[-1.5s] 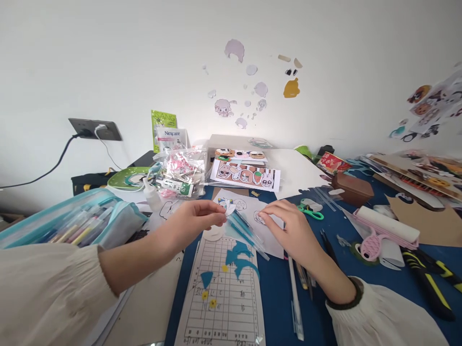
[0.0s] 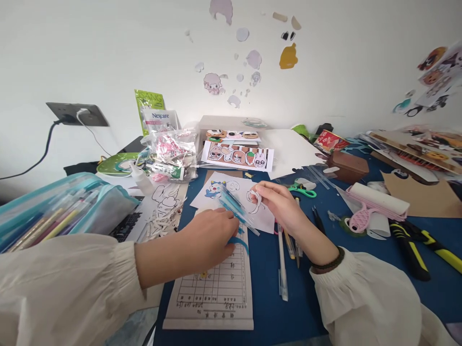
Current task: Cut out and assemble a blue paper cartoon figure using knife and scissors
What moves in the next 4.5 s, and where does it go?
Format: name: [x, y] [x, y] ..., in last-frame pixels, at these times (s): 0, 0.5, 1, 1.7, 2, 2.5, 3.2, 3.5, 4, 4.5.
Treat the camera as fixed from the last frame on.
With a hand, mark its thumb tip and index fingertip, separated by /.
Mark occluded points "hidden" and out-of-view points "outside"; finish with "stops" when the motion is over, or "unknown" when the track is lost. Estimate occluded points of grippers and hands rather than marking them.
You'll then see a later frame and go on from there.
white curved paper template: [256, 202] [260, 196] [194, 161] [208, 156] [212, 154] [200, 163] [202, 170] [203, 171] [202, 172] [203, 176]
curved blue paper piece: [240, 242] [242, 244] [193, 143] [196, 128] [202, 131] [192, 141] [200, 145] [200, 147] stops
left hand: [228, 243]/[230, 243] [231, 243]/[235, 241] [200, 147]/[205, 147] [196, 113]/[218, 115] [208, 114]/[219, 115] [196, 124]/[201, 139] [199, 140]/[203, 123] [198, 141]/[202, 124] [200, 143]/[205, 123] [202, 144]/[208, 134]
right hand: [255, 186]/[258, 200] [259, 181]/[261, 194] [186, 133]/[198, 157] [203, 122]/[227, 153] [211, 132]/[225, 157] [197, 141]/[214, 165] [205, 150]/[216, 166] [207, 150]/[219, 167] [207, 149]/[221, 165] [208, 155]/[218, 170]

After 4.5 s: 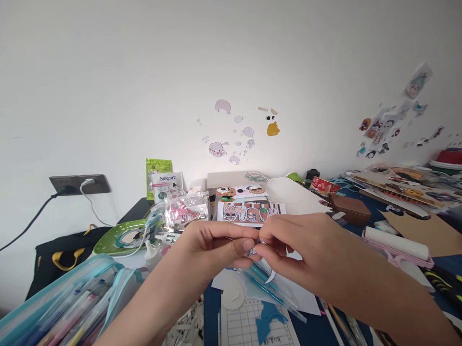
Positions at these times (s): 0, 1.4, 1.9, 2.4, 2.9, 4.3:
white curved paper template: [271, 274] [262, 249] [255, 235] [258, 242] [254, 248] [255, 240]
left hand: [262, 238]/[267, 229] [252, 238]/[255, 230] [248, 225]/[252, 223] [256, 227]/[251, 225] [260, 243]/[256, 227] [259, 233]/[253, 228]
right hand: [260, 242]/[280, 262] [256, 222]/[278, 247] [262, 227]/[275, 245] [259, 235]/[271, 252] [260, 241]/[274, 257] [256, 232]/[269, 249]

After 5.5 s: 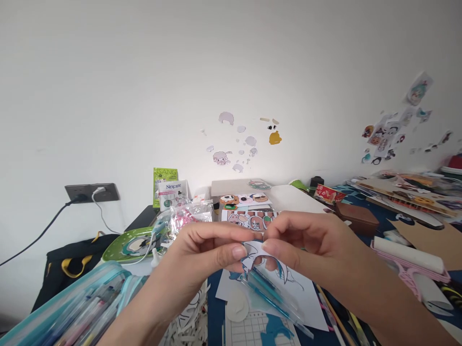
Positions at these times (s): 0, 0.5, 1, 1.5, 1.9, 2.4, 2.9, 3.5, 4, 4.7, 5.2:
white curved paper template: [254, 251] [254, 254] [256, 253] [254, 252] [255, 248] [250, 251] [250, 252] [251, 255] [249, 254] [255, 250] [243, 225]
left hand: [256, 244]/[253, 239] [258, 247]/[255, 242] [257, 249]/[258, 242] [256, 245]/[255, 240] [251, 241]/[250, 235] [251, 246]/[240, 238] [255, 245]/[242, 240] [255, 245]/[246, 240] [253, 242]/[247, 240] [253, 242]/[250, 244] [233, 221]/[229, 232]
right hand: [257, 238]/[272, 262] [260, 243]/[277, 266] [266, 245]/[278, 267] [265, 244]/[279, 264] [267, 247]/[253, 239] [266, 247]/[260, 257] [264, 243]/[260, 261] [266, 247]/[255, 252] [266, 246]/[248, 251] [266, 244]/[248, 239] [266, 233]/[253, 227]

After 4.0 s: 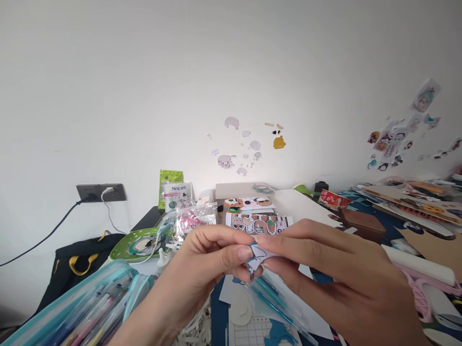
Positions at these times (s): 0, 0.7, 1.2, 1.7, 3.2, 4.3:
white curved paper template: [258, 255] [263, 252] [251, 228] [250, 228] [257, 238] [256, 242]
left hand: [263, 244]/[256, 242] [261, 244]/[258, 245] [242, 223]/[237, 234] [243, 224]/[238, 233] [253, 236]/[247, 245] [247, 231]/[238, 246]
right hand: [273, 248]/[257, 252] [273, 246]/[257, 241] [273, 236]/[260, 230] [272, 235]/[263, 235] [269, 235]/[273, 252] [263, 236]/[267, 261]

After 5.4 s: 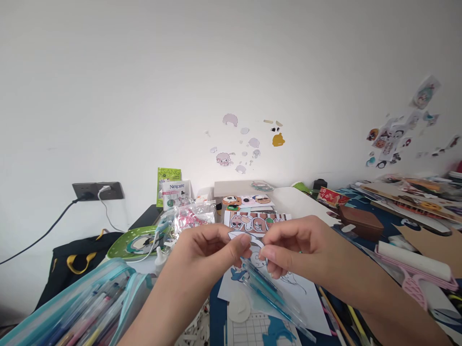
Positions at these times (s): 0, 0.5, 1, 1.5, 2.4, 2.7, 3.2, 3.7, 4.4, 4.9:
white curved paper template: [250, 238] [250, 230] [251, 225] [251, 228] [261, 238] [261, 238] [265, 236] [261, 253] [260, 262] [260, 262]
left hand: [256, 237]/[250, 263] [236, 220]/[242, 249] [254, 235]/[248, 254] [249, 235]/[249, 258] [244, 237]/[259, 265] [257, 244]/[263, 267] [262, 258]/[258, 263] [267, 248]/[254, 248] [259, 241]/[253, 250] [254, 238]/[255, 250]
right hand: [256, 248]/[263, 269] [260, 244]/[272, 271] [260, 238]/[276, 265] [262, 239]/[278, 264] [265, 235]/[267, 261] [265, 231]/[268, 257] [267, 228]/[271, 254] [264, 245]/[282, 266] [261, 254]/[273, 278] [262, 255]/[273, 281]

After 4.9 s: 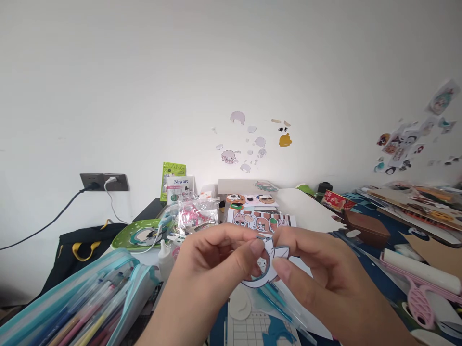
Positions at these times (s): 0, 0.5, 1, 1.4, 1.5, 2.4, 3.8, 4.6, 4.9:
white curved paper template: [271, 261] [270, 261] [269, 260] [267, 259] [267, 260] [225, 221] [220, 231] [213, 240] [205, 223]
black-handled scissors: hidden hidden hidden hidden hidden [349, 323] [340, 318] [341, 300] [336, 280]
left hand: [265, 237]/[266, 249] [264, 235]/[265, 249] [273, 243]/[263, 250] [274, 248]/[262, 252] [272, 243]/[261, 250] [221, 203]/[221, 221] [223, 209]/[222, 223] [227, 217]/[232, 225] [235, 234]/[233, 193]
right hand: [272, 254]/[283, 281] [270, 253]/[287, 279] [269, 252]/[289, 277] [267, 250]/[289, 274] [264, 252]/[287, 277] [363, 309]/[370, 326] [320, 304]/[320, 295] [320, 274]/[317, 265] [343, 262]/[337, 261]

